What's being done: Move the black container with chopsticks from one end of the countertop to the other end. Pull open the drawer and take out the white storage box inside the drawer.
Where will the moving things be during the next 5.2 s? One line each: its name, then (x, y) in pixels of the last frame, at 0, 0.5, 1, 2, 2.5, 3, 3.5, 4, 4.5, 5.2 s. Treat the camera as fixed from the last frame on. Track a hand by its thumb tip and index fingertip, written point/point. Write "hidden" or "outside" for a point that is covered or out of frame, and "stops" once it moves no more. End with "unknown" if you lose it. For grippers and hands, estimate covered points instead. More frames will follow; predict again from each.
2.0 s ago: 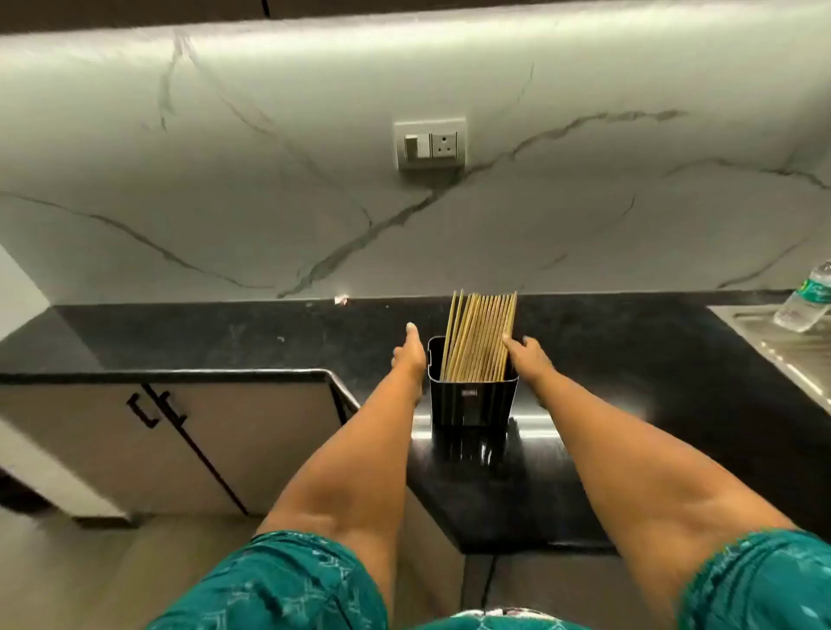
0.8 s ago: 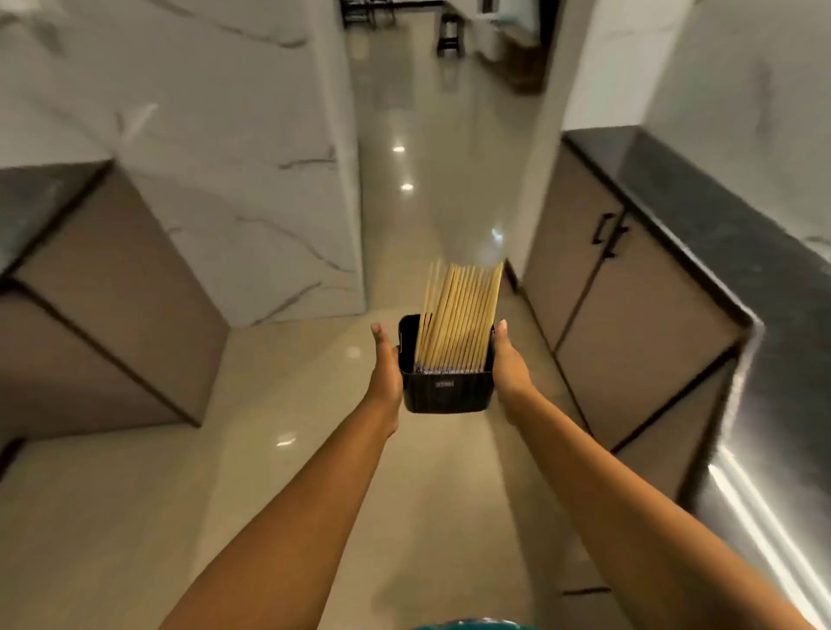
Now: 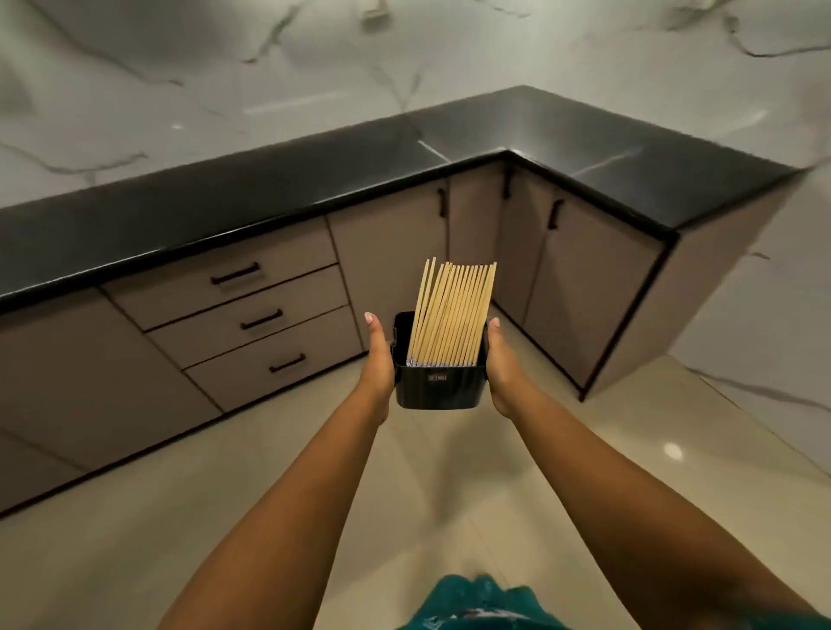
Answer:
black container: (440, 378) (278, 274) (196, 204) (188, 191) stops
drawer with white interior: (227, 273) (227, 273) (227, 273) (227, 273) (234, 272) (247, 285) (255, 324) (261, 342) (248, 341) (248, 341)
white slotted storage box: hidden hidden hidden hidden hidden hidden (221, 305) (221, 305) (221, 305) (246, 314)
left hand: (376, 318)/(415, 339) (197, 227)/(232, 250) (117, 160)/(156, 185) (133, 165)/(144, 182) (217, 275)/(217, 271) (217, 292)/(223, 288) (229, 383)/(237, 380) (244, 407)/(242, 398) (179, 259)/(184, 263) (194, 331)/(199, 332)
right hand: (491, 322)/(456, 334) (294, 215)/(275, 234) (210, 155)/(192, 171) (202, 151)/(211, 161) (230, 272)/(233, 272) (250, 287)/(248, 285) (270, 379)/(273, 366) (267, 400)/(272, 385) (196, 258)/(206, 266) (281, 296)/(288, 294)

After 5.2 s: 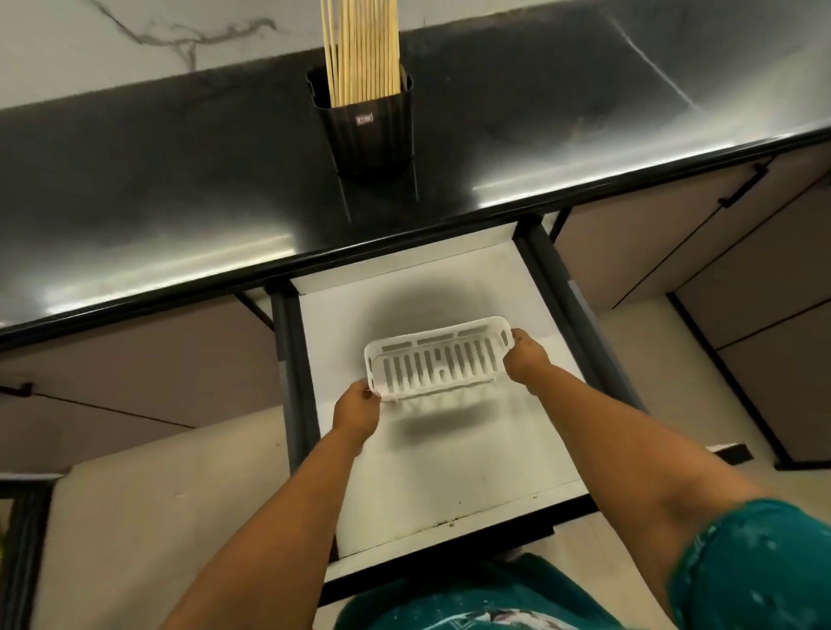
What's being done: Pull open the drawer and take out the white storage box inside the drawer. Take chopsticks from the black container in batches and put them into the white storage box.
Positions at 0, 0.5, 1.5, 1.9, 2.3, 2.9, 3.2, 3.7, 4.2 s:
black container: (366, 127) (366, 127) (373, 160) (381, 165) (383, 168) (374, 171) stops
bunch of wooden chopsticks: hidden hidden hidden (401, 85) (406, 50) (376, 254) (408, 342) (442, 376) (446, 378)
left hand: (376, 392)/(376, 385) (375, 332)/(354, 318) (345, 148)/(348, 147) (369, 147)/(360, 107) (355, 107)/(335, 74) (391, 249)/(398, 252) (406, 327)/(416, 330) (417, 381)/(406, 367) (420, 366)/(405, 349)
right hand: (505, 351)/(507, 340) (490, 288)/(507, 265) (400, 137)/(398, 140) (389, 64)/(406, 68) outside (408, 263)/(401, 218) (441, 355)/(445, 324) (448, 381)/(458, 346) (447, 337)/(452, 339)

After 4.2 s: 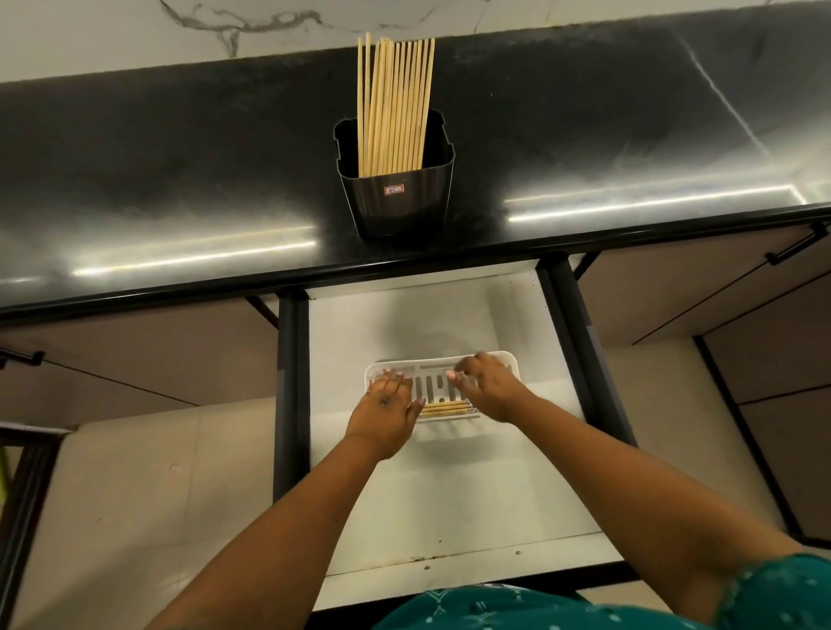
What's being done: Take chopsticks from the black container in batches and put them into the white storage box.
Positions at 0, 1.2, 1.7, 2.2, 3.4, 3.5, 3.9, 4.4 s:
bunch of wooden chopsticks: hidden (430, 91) (424, 114) (407, 359) (437, 384) (437, 389) stops
left hand: (418, 398)/(406, 375) (379, 140)/(378, 141) (449, 140)/(456, 141) (419, 353)/(427, 353) (420, 415)/(400, 374) (421, 415)/(400, 376) (426, 412)/(401, 379) (429, 416)/(403, 374)
right hand: (450, 372)/(455, 372) (422, 53)/(424, 63) (395, 79)/(389, 80) (453, 396)/(445, 363) (475, 389)/(465, 368) (477, 391)/(468, 368) (453, 393)/(457, 376) (451, 422)/(457, 372)

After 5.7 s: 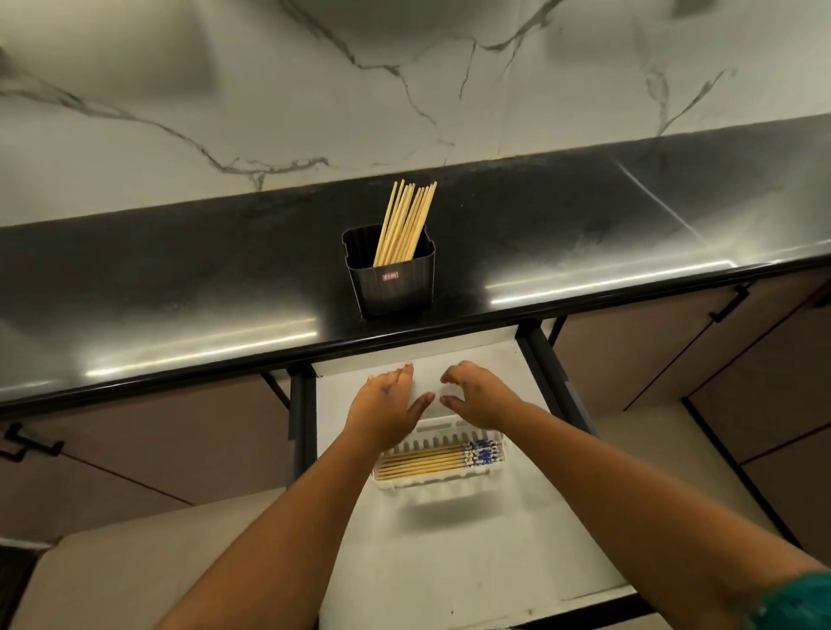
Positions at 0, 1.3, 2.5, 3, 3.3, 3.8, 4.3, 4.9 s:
bunch of wooden chopsticks: hidden (417, 226) (413, 189) (373, 256) (417, 311) (439, 328) (423, 366) (418, 416)
left hand: (432, 388)/(408, 356) (390, 233)/(372, 203) (417, 186)/(421, 189) (370, 247)/(379, 245) (429, 309)/(428, 299) (501, 345)/(492, 337) (426, 349)/(430, 347) (393, 401)/(410, 404)
right hand: (440, 392)/(440, 372) (414, 213)/(431, 218) (406, 126)/(403, 126) (478, 252)/(457, 256) (547, 305)/(493, 312) (541, 321)/(510, 336) (499, 363)/(491, 368) (458, 444)/(448, 404)

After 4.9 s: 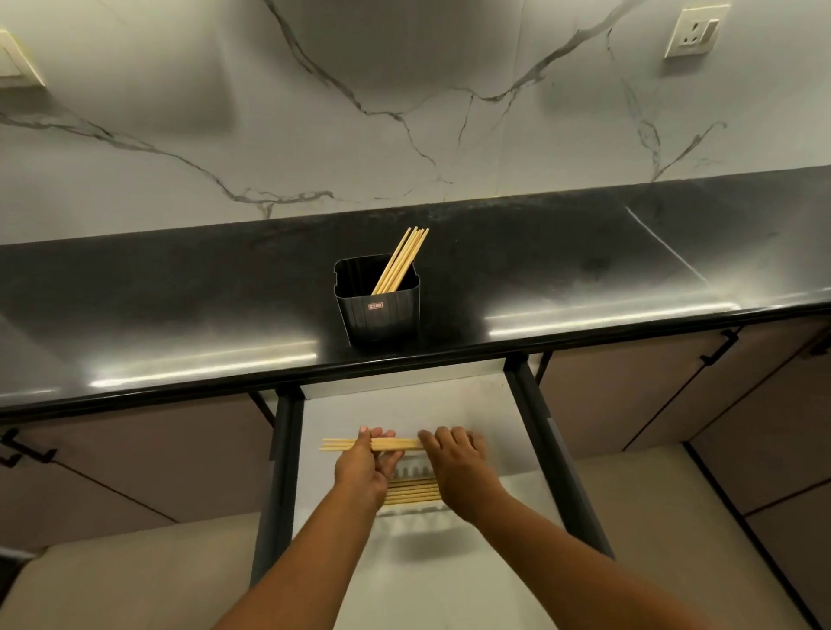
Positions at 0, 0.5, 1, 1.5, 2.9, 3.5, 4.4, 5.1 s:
bunch of wooden chopsticks: (393, 444) (407, 462) (407, 469) (411, 476) (412, 487) hidden hidden hidden
bunch of wooden chopsticks: hidden hidden hidden hidden hidden hidden (406, 263) (401, 215)
left hand: (369, 428)/(386, 432) (338, 451)/(338, 447) (393, 493)/(379, 459) (406, 499)/(389, 471) (402, 503)/(387, 473) (424, 374)/(411, 375) (371, 269)/(363, 250) (377, 240)/(362, 223)
right hand: (431, 475)/(424, 434) (424, 484)/(438, 453) (420, 470)/(433, 443) (416, 491)/(429, 484) (414, 492)/(432, 474) (426, 378)/(434, 368) (401, 245)/(414, 253) (396, 167)/(407, 187)

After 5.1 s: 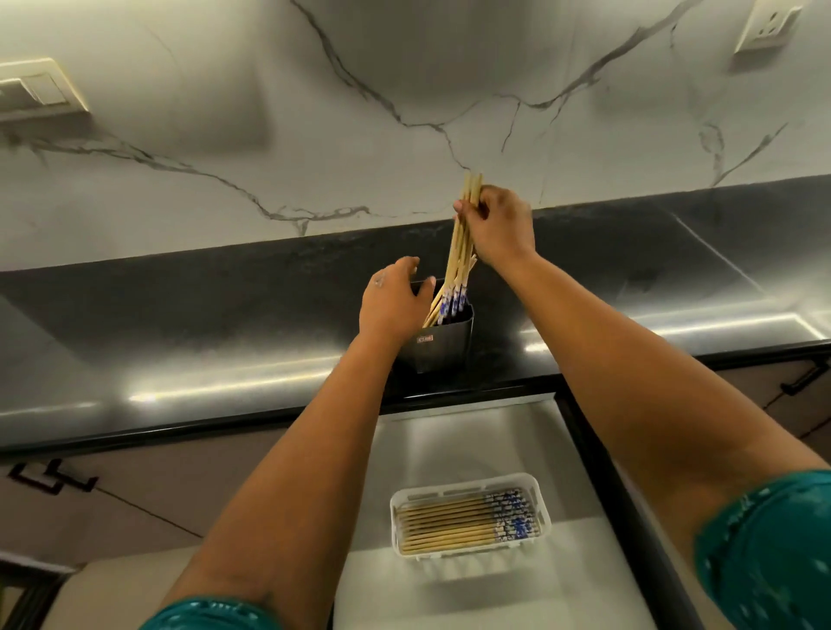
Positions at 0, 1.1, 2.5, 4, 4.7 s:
bunch of wooden chopsticks: (461, 247) (465, 462) (464, 505) hidden hidden
left hand: (433, 274)/(416, 254) (474, 455)/(470, 435) (378, 494)/(377, 492) (459, 453)/(447, 464) (425, 298)/(425, 269)
right hand: (457, 196)/(468, 216) (607, 442)/(534, 458) (518, 519)/(504, 488) (481, 455)/(490, 450) (440, 294)/(440, 303)

